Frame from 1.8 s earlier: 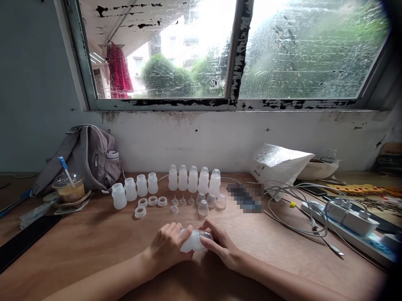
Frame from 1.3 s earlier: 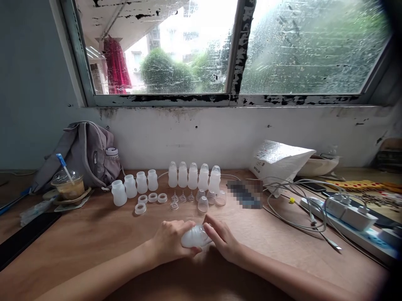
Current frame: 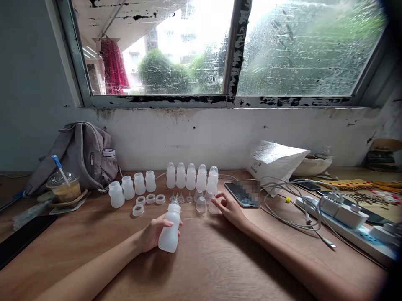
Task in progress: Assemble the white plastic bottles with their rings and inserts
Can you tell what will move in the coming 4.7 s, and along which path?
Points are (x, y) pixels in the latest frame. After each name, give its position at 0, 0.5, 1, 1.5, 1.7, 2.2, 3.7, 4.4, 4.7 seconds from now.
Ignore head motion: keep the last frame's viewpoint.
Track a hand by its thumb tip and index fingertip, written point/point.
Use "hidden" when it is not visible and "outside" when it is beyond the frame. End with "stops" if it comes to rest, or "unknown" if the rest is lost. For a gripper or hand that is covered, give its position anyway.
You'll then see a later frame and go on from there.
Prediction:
white plastic bottle: (170, 232) (180, 246) (186, 258) (177, 254) (175, 245) (178, 247) (177, 203) (166, 182) (161, 175)
white screw ring: (174, 210) (190, 223) (199, 232) (195, 230) (191, 221) (194, 226) (188, 187) (192, 180) (191, 182)
clear silicone nipple: (175, 201) (194, 216) (204, 226) (202, 227) (195, 215) (200, 221) (192, 180) (196, 174) (195, 176)
left hand: (172, 223)/(180, 212) (190, 246)/(192, 230) (198, 261)/(200, 260) (180, 236)/(192, 264) (177, 228)/(192, 252) (180, 227)/(197, 255) (180, 206)/(187, 193) (172, 181)/(170, 170) (165, 176)/(160, 169)
right hand: (214, 200)/(216, 200) (201, 220)/(200, 219) (195, 226)/(198, 232) (196, 232)/(194, 222) (202, 227)/(197, 210) (202, 215)/(205, 220) (193, 180)/(195, 182) (201, 172)/(198, 172) (200, 176)/(196, 177)

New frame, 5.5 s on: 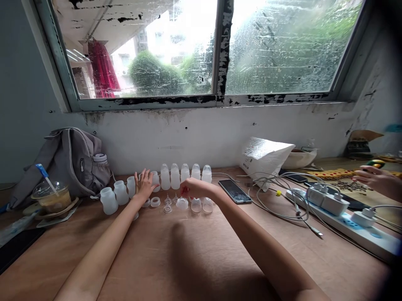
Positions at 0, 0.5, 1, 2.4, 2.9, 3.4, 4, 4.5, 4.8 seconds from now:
white plastic bottle: (165, 177) (165, 177) (165, 177) (165, 177) (165, 177) (167, 177) (176, 183) (177, 238) (160, 245)
clear dome cap: (165, 167) (165, 167) (165, 167) (165, 167) (165, 167) (166, 167) (183, 175) (196, 232) (207, 223)
white screw ring: (182, 203) (173, 182) (171, 181) (143, 212) stops
clear silicone nipple: (184, 194) (178, 180) (176, 181) (176, 208) stops
left hand: (157, 183)/(155, 175) (169, 176)/(170, 176) (178, 185)/(174, 178) (142, 218)/(146, 207) (158, 188)/(156, 182) (171, 171)/(167, 165) (183, 191)/(176, 172) (184, 251)/(184, 239) (183, 248)/(177, 240)
right hand: (185, 197)/(185, 200) (182, 179)/(179, 181) (176, 183)/(177, 181) (179, 205)/(178, 205) (178, 204)/(177, 203) (186, 183)/(188, 183) (176, 180)/(179, 178) (191, 246)/(188, 230) (205, 232)/(202, 217)

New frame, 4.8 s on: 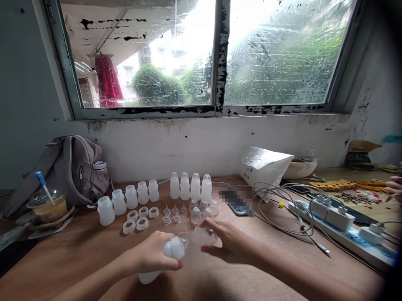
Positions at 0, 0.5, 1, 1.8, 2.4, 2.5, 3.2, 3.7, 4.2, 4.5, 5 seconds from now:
white plastic bottle: (157, 264) (165, 240) (174, 247) (158, 254) (160, 250) (160, 252) (163, 228) (161, 196) (164, 190) stops
clear dome cap: (207, 237) (219, 214) stops
white screw ring: (177, 247) (166, 223) (182, 229) (176, 232) (176, 227) (177, 224) (184, 241) stops
clear silicone nipple: (184, 244) (167, 216) (186, 224) (182, 225) (183, 221) (183, 217) (185, 233) stops
left hand: (181, 265)/(176, 256) (176, 239)/(170, 224) (186, 255)/(185, 237) (163, 231)/(177, 245) (165, 225)/(176, 242) (165, 227)/(177, 240) (166, 233)/(166, 222) (163, 198)/(159, 190) (167, 188)/(164, 182) (167, 188)/(165, 181) (166, 188)/(166, 176)
right hand: (205, 247)/(201, 230) (218, 220)/(219, 209) (180, 232)/(190, 235) (183, 228)/(179, 215) (185, 217)/(183, 216) (186, 214)/(185, 211) (187, 234)/(180, 228) (186, 234)/(180, 230) (187, 234)/(180, 231) (184, 237)/(181, 225) (183, 236)/(184, 233)

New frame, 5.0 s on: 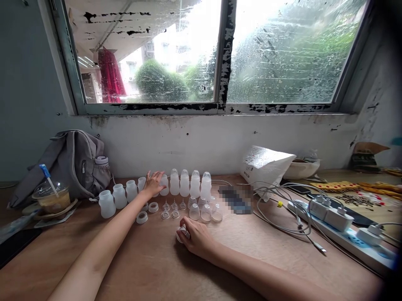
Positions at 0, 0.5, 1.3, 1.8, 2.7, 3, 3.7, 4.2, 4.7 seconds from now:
white screw ring: (182, 235) (176, 236) (174, 236) (169, 231) (150, 220) hidden hidden hidden hidden
clear silicone nipple: (184, 230) (179, 233) (176, 231) (178, 229) (183, 210) stops
left hand: (165, 185)/(166, 172) (167, 235)/(175, 225) (167, 247)/(175, 238) (166, 239)/(170, 234) (156, 221)/(155, 214) (164, 217)/(161, 211) (162, 215)/(160, 204) (157, 215)/(156, 203) (158, 210)/(156, 195)
right hand: (181, 230)/(182, 228) (181, 232)/(180, 232) (184, 235)/(175, 233) (183, 231)/(173, 225) (185, 210)/(181, 205) (184, 209)/(182, 208) (182, 203)/(182, 200) (173, 176)/(172, 169) (174, 177)/(176, 169)

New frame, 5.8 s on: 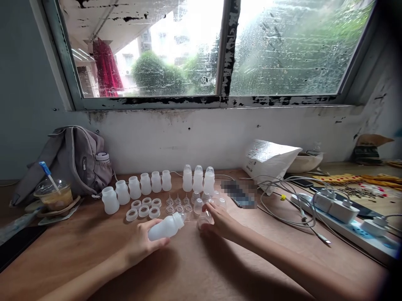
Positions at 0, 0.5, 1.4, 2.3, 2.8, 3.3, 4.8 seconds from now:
white plastic bottle: (164, 228) (178, 230) (169, 249) (168, 241) (163, 225) (163, 217) (172, 180)
white screw ring: (178, 220) (193, 220) (190, 231) (188, 222) (191, 229) (186, 242) (164, 230)
clear silicone nipple: (185, 217) (199, 217) (197, 227) (195, 218) (195, 222) (186, 237) (167, 226)
left hand: (168, 241)/(167, 227) (182, 240)/(181, 224) (167, 227)/(182, 264) (166, 220)/(180, 249) (162, 219)/(171, 223) (165, 217)/(166, 210) (170, 236)/(170, 222)
right hand: (204, 226)/(203, 213) (192, 215)/(191, 216) (193, 241)/(189, 229) (198, 216)/(198, 216) (194, 219)/(196, 222) (178, 211)/(177, 204) (168, 184)/(170, 185)

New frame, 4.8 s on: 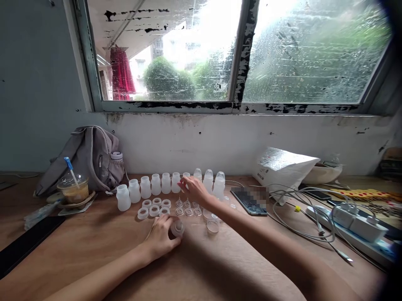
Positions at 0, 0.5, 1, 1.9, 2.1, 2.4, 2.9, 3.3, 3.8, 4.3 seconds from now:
white plastic bottle: (197, 176) (197, 176) (197, 176) (195, 184) (197, 185) (197, 184) (195, 181) (194, 188) (183, 204) (157, 185)
clear dome cap: (198, 172) (198, 172) (198, 172) (197, 172) (199, 171) (199, 171) (201, 174) (197, 185) (199, 187) (225, 172)
white screw ring: (177, 229) (173, 239) (145, 231) (141, 223) stops
clear silicone nipple: (180, 226) (177, 237) (181, 222) (181, 219) stops
left hand: (181, 235)/(182, 222) (176, 246)/(177, 236) (145, 237)/(150, 226) (143, 227)/(143, 213) (148, 224)/(150, 212) (172, 205)/(175, 195) (200, 192)/(194, 170) (205, 194)/(197, 183) (204, 200)/(195, 200) (177, 187)/(166, 184)
right hand: (180, 185)/(182, 186) (180, 237)/(177, 234) (183, 224)/(181, 219) (192, 181)/(191, 173) (195, 171)/(196, 164) (197, 178)/(195, 171) (196, 176)/(199, 171) (199, 168)/(207, 181) (204, 172)/(211, 186) (226, 164)/(228, 174)

